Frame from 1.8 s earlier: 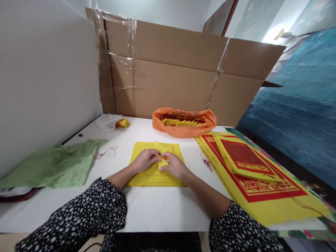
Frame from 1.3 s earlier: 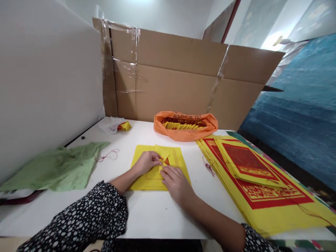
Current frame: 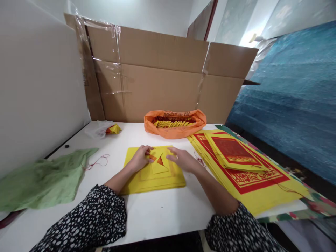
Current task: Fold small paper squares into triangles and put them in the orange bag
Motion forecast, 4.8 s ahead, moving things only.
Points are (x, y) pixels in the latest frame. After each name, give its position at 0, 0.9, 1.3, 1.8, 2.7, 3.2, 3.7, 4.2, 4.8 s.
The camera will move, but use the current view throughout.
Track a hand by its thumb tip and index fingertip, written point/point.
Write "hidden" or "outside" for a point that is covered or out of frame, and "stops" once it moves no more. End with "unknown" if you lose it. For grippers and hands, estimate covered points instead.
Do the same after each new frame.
yellow paper square with orange foil patch: (158, 161) (151, 147) (159, 173) (156, 169) (156, 164) (156, 164) (153, 160) (150, 155) (154, 154)
left hand: (153, 160)/(153, 151) (152, 155)/(148, 142) (149, 169)/(159, 161) (154, 176)/(158, 157) (154, 164)/(149, 166) (153, 166)/(150, 164) (152, 158)/(150, 159) (145, 148)/(147, 155) (150, 157)/(152, 146)
right hand: (164, 159)/(165, 150) (147, 147)/(152, 144) (165, 172)/(156, 172) (164, 175)/(157, 177) (152, 198)/(154, 174) (151, 197)/(154, 175) (153, 173)/(154, 162) (156, 155)/(161, 163) (156, 150)/(158, 146)

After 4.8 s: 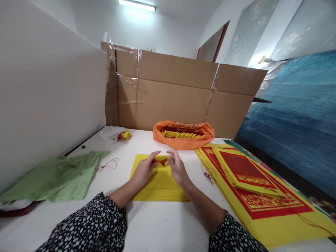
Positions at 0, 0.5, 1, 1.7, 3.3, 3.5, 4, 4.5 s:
yellow paper square with orange foil patch: (162, 162) (159, 160) (157, 159) (154, 157) hidden hidden hidden hidden
yellow paper square with orange foil patch: (160, 179) (160, 179) (160, 179) (160, 179) (160, 179) (160, 179) (160, 179) (169, 172)
left hand: (158, 164)/(161, 153) (155, 153)/(156, 148) (153, 152)/(156, 155) (156, 157)/(153, 151) (162, 204)/(172, 181) (162, 205)/(173, 181) (166, 199)/(175, 184) (166, 198)/(173, 184)
right hand: (165, 158)/(167, 154) (160, 167)/(159, 157) (163, 160)/(165, 164) (158, 163)/(162, 166) (157, 126)/(157, 128) (164, 131)/(164, 130) (188, 197)/(182, 186) (189, 186)/(184, 189)

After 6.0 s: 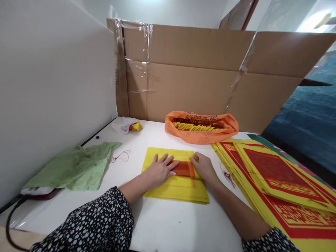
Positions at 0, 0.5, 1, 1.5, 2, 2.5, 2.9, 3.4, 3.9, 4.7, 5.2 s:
left hand: (176, 173)/(179, 163) (176, 172)/(178, 162) (178, 182)/(178, 161) (156, 172)/(163, 166) (159, 172)/(162, 168) (157, 182)/(160, 180) (147, 169)/(150, 170) (148, 169)/(153, 168) (163, 188)/(164, 174) (164, 192)/(164, 177) (168, 183)/(169, 175)
right hand: (191, 157)/(195, 162) (192, 156)/(193, 155) (171, 192)/(172, 170) (182, 185)/(182, 168) (166, 174)/(165, 165) (164, 180)/(160, 174) (159, 176)/(159, 178) (166, 170)/(163, 166) (166, 170)/(163, 170) (167, 170)/(163, 170) (179, 190)/(174, 182)

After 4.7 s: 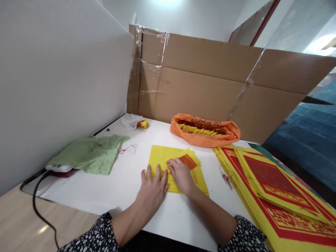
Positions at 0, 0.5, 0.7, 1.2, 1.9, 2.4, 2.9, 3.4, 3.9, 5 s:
left hand: (166, 183)/(167, 171) (170, 176)/(171, 169) (165, 168)/(172, 165) (166, 168)/(179, 164) (159, 158)/(162, 151) (158, 156)/(161, 158) (157, 156)/(160, 159) (164, 170)/(167, 166) (169, 189)/(174, 171) (176, 169)/(178, 169)
right hand: (170, 165)/(167, 165) (180, 184)/(176, 176) (182, 178)/(181, 174) (185, 164)/(181, 146) (170, 163)/(173, 169) (174, 166)/(168, 162) (174, 165)/(167, 162) (174, 165)/(168, 162) (182, 184)/(181, 180) (189, 167)/(185, 168)

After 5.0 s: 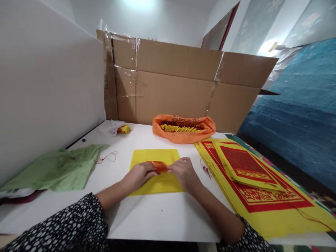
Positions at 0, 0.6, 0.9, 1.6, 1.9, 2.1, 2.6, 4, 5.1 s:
yellow paper square with orange foil patch: (160, 167) (160, 166) (160, 166) (158, 166) (158, 164) (164, 154) (157, 171) (158, 165) (157, 165)
left hand: (157, 172)/(159, 172) (156, 164)/(161, 164) (156, 163)/(161, 163) (156, 168)/(158, 161) (162, 163)/(162, 159) (163, 153)/(161, 152) (155, 174)/(162, 167) (157, 168)/(152, 169) (156, 169)/(148, 168)
right hand: (169, 167)/(166, 170) (166, 169)/(162, 164) (167, 168)/(162, 162) (161, 194)/(156, 171) (164, 181)/(165, 159) (176, 158)/(187, 142) (165, 181)/(156, 181) (153, 197)/(153, 176) (153, 197)/(154, 176)

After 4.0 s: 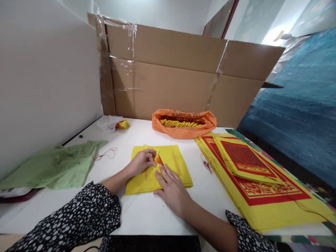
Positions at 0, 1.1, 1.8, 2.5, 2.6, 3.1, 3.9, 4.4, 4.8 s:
yellow paper square with orange foil patch: (158, 161) (157, 161) (156, 159) (150, 144) (152, 149) (157, 169) (157, 161) stops
left hand: (158, 164)/(152, 165) (156, 165)/(148, 164) (153, 163)/(156, 155) (152, 153)/(149, 139) (151, 153)/(155, 147) (153, 172)/(161, 158) (156, 160)/(152, 161) stops
right hand: (154, 192)/(154, 172) (154, 192)/(155, 172) (158, 170)/(159, 168) (152, 148)/(155, 143) (154, 150)/(155, 147) (161, 176)/(155, 177) (150, 189)/(153, 170) (147, 188)/(152, 169) (147, 190)/(152, 170)

